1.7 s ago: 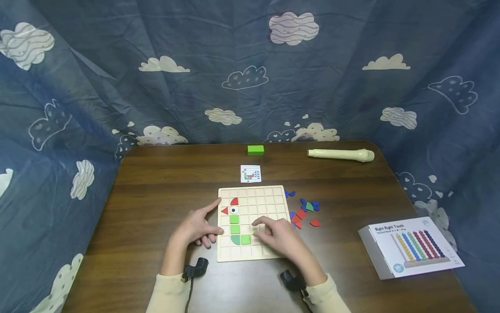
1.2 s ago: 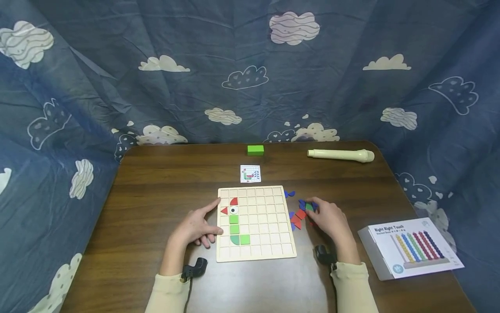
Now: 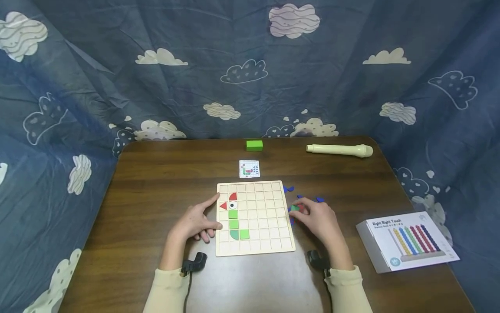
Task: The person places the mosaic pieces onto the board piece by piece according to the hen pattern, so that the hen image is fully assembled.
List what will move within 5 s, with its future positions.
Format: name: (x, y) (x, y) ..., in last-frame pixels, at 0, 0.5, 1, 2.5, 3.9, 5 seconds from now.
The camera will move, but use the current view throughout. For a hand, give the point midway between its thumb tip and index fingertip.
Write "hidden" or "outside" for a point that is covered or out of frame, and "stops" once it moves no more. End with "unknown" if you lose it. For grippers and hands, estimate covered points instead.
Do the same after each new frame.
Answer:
teal quarter-circle tile: (295, 209) (255, 234) stops
red quarter-circle tile: (294, 215) (294, 215) (294, 215) (294, 214) (288, 204) (243, 223)
right hand: (298, 209) (259, 234) (257, 232) (301, 214) (296, 205) (252, 223)

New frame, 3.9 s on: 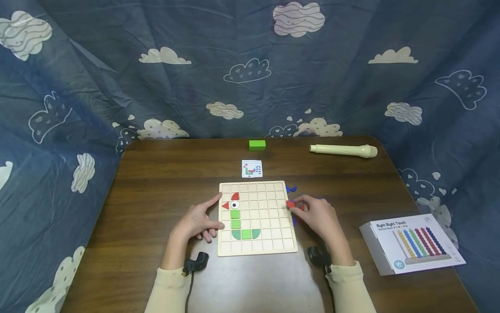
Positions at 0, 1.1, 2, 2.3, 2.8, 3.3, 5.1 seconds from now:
red quarter-circle tile: (291, 204) (246, 224) stops
red square tile: (304, 209) (304, 209) (304, 209) (304, 209) (306, 210) (303, 208) (255, 223)
right hand: (299, 206) (254, 223) (267, 212) (308, 205) (313, 208) (309, 207) (262, 222)

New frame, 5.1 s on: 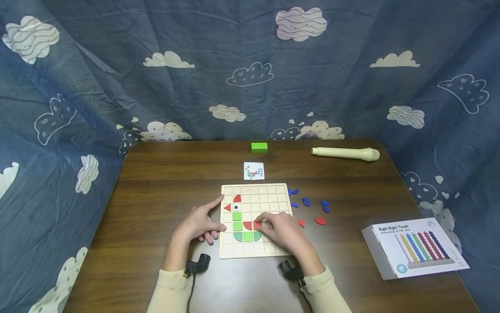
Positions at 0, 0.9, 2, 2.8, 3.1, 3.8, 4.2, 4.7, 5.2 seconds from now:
red quarter-circle tile: (320, 221) (320, 221) (314, 214) (267, 224) stops
red triangle tile: (302, 223) (302, 223) (302, 223) hidden hidden hidden (302, 222) (302, 218) (250, 244)
right hand: (263, 224) (328, 218) (317, 212) (271, 224) (271, 224) (298, 209) (308, 220) (309, 217) (258, 243)

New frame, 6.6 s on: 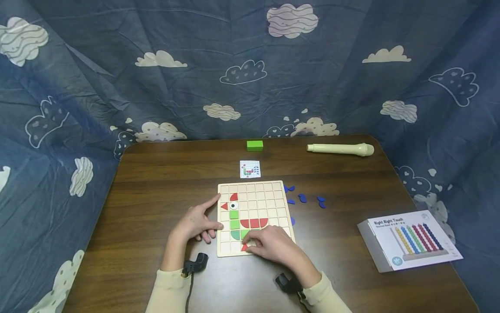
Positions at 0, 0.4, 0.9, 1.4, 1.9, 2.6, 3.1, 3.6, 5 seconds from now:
blue semicircle tile: (291, 202) (291, 202) (291, 202) (290, 202) (293, 201) (293, 199) (285, 200) (263, 213) (263, 213)
right hand: (252, 246) (253, 245) (295, 205) (297, 199) (298, 199) (297, 198) (289, 201) (268, 213) (297, 190)

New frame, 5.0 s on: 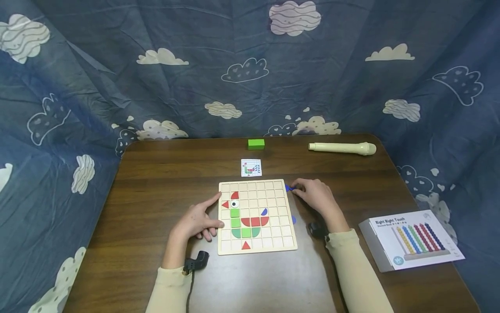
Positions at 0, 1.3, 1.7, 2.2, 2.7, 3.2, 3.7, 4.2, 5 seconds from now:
blue semicircle tile: (293, 187) (272, 201) stops
blue semicircle tile: (287, 188) (287, 188) (287, 186) (294, 191) (275, 209) stops
blue semicircle tile: (295, 219) (295, 219) (295, 219) (295, 219) hidden hidden hidden (294, 219) (280, 219)
right hand: (299, 189) (287, 190) (293, 187) (299, 192) (282, 210) (281, 210) (289, 205) (300, 217) (287, 219)

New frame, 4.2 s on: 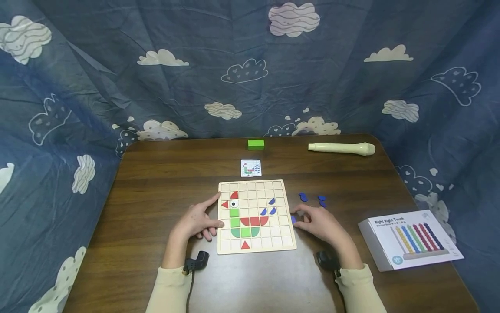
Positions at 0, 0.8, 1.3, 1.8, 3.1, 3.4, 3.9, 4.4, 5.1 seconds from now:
blue semicircle tile: (294, 219) (279, 219) (274, 221) stops
blue semicircle tile: (303, 197) (303, 197) (303, 197) (303, 197) (296, 196) (282, 198) stops
right hand: (299, 217) (286, 219) (282, 220) (282, 220) (302, 198) (288, 200) (286, 201) (311, 187) (307, 191)

